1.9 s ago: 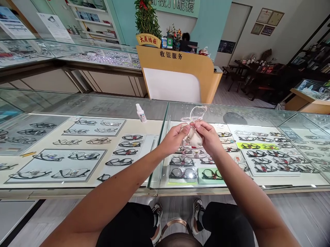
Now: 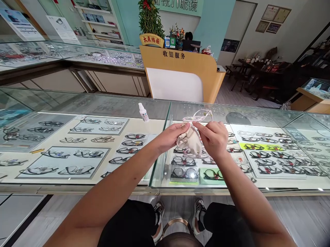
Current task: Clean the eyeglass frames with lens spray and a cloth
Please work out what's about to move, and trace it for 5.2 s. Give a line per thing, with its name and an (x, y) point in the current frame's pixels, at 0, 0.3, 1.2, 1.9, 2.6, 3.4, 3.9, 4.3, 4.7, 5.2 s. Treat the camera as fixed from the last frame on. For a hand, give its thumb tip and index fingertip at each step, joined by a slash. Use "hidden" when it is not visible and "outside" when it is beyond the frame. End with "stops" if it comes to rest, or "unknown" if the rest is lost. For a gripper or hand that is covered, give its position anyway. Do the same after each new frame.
clear pink eyeglasses: (197, 119) (203, 122) (191, 125) (186, 131) (185, 130) (205, 118) (208, 119) (202, 119) (197, 114) (190, 104)
cream cleaning cloth: hidden (187, 135) (191, 124) (189, 127) (186, 127) (161, 117) (165, 121) (160, 133) stops
right hand: (200, 126)/(192, 125) (208, 122)/(200, 119) (191, 130)/(193, 133) (187, 134)/(192, 138) (188, 133)/(192, 138) (206, 118)/(206, 118) (207, 117)/(207, 117) (204, 121)/(206, 119) (205, 118)/(201, 116) (207, 115)/(203, 122)

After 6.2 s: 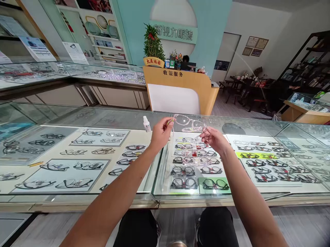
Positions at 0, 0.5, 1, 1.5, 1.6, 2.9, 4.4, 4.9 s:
clear pink eyeglasses: (190, 122) (194, 123) hidden hidden hidden hidden (184, 126) (184, 127)
right hand: (207, 128)/(204, 132) (220, 124)/(213, 128) unknown

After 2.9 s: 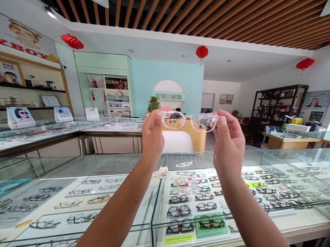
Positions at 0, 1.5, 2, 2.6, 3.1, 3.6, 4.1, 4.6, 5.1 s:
clear pink eyeglasses: (189, 120) (178, 159) (178, 161) (176, 165) (177, 169) (178, 162) (176, 163) hidden hidden
left hand: (158, 114)/(172, 110) (168, 158)/(169, 160) (168, 160)/(169, 162) (168, 158)/(170, 162) (173, 162)/(173, 164) (180, 165)/(180, 167) (176, 163)/(175, 166) (185, 164)/(184, 164) (188, 168)/(187, 168)
right hand: (221, 118)/(218, 113) (187, 155)/(185, 158) (186, 156)/(183, 158) (183, 163)/(180, 164) (178, 169)/(177, 172) (179, 163)/(179, 163) (188, 157)/(190, 161) (208, 150)/(206, 161) (206, 150)/(199, 157)

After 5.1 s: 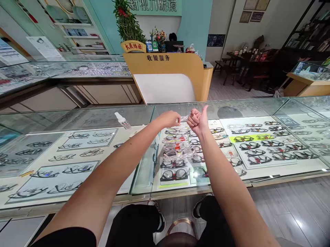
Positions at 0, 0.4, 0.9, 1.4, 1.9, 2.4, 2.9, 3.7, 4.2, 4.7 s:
left hand: (179, 125)/(178, 125) (177, 119)/(176, 118) (177, 117)/(177, 117) (164, 122)/(165, 123) (163, 126)/(164, 127) (163, 126)/(164, 128) (164, 127)/(165, 127) (163, 127)/(165, 127) (161, 125)/(163, 126) (160, 125)/(163, 127)
right hand: (208, 102)/(195, 114) (204, 101)/(190, 111) (203, 99)/(189, 111) (181, 107)/(181, 123) (162, 128)/(170, 125) (164, 128)/(170, 124) (165, 127)/(170, 124) (165, 127)/(168, 125) (161, 130)/(168, 125) (164, 130)/(168, 126)

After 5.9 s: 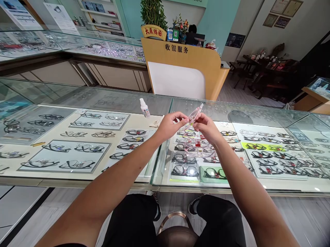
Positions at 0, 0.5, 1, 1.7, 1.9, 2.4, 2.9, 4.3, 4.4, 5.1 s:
clear pink eyeglasses: (193, 118) (194, 118) (193, 116) (187, 113) (188, 113) (194, 119) (179, 107) (186, 109) (190, 112) (201, 108)
left hand: (190, 120)/(189, 122) (191, 120)/(189, 121) (189, 119)/(189, 120) (183, 115)/(182, 117) (185, 116)/(185, 118) (190, 121)/(190, 123) (179, 110)/(178, 112) (184, 114)/(184, 115) (188, 117)/(188, 118) (151, 107)/(138, 99)
right hand: (191, 126)/(196, 121) (191, 125)/(197, 123) (191, 124)/(196, 123) (206, 114)/(206, 114) (194, 118)/(196, 119) (195, 119)/(195, 119) (201, 120)/(204, 112) (183, 125)/(187, 114) (184, 125)/(187, 113) (198, 116)/(193, 114)

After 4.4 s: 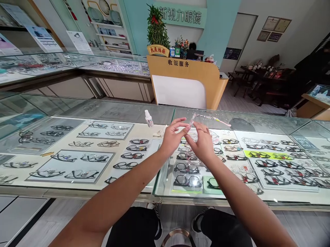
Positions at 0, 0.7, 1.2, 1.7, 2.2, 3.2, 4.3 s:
clear pink eyeglasses: (191, 121) (202, 118) (207, 116) (193, 121) (187, 126) (198, 120) (203, 119)
small white spray bottle: (149, 119) (148, 117) (146, 113) (171, 126) (179, 129) (182, 131) (146, 117)
left hand: (190, 126)/(189, 127) (156, 117)/(143, 110) (157, 111)/(151, 112) (166, 109)/(172, 130) (181, 120)/(180, 131) (188, 127)/(183, 136) (152, 120)/(145, 114)
right hand: (186, 134)/(189, 122) (199, 126)/(194, 123) (204, 123)/(199, 121) (193, 129)/(186, 128) (191, 131)/(182, 133) (200, 124)/(192, 125) (205, 121)/(197, 123)

